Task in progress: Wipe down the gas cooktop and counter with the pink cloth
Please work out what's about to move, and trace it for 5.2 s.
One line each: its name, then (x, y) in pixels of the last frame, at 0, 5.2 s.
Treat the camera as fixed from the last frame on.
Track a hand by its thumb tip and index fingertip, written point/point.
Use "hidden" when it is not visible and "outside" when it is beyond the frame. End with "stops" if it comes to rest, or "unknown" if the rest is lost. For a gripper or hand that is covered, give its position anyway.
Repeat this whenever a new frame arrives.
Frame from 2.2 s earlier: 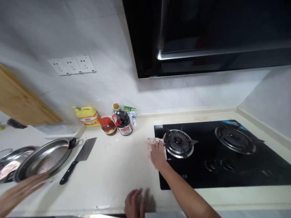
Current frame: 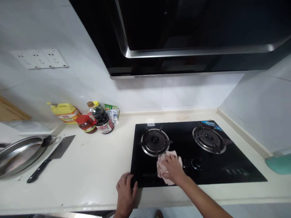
pink cloth: (168, 167) (128, 136)
left hand: (134, 182)/(133, 176) (132, 134)/(133, 129)

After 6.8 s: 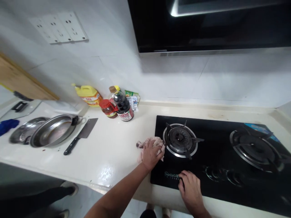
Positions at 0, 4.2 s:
pink cloth: (152, 148) (178, 184)
right hand: (182, 179)/(179, 176) (194, 202)/(183, 170)

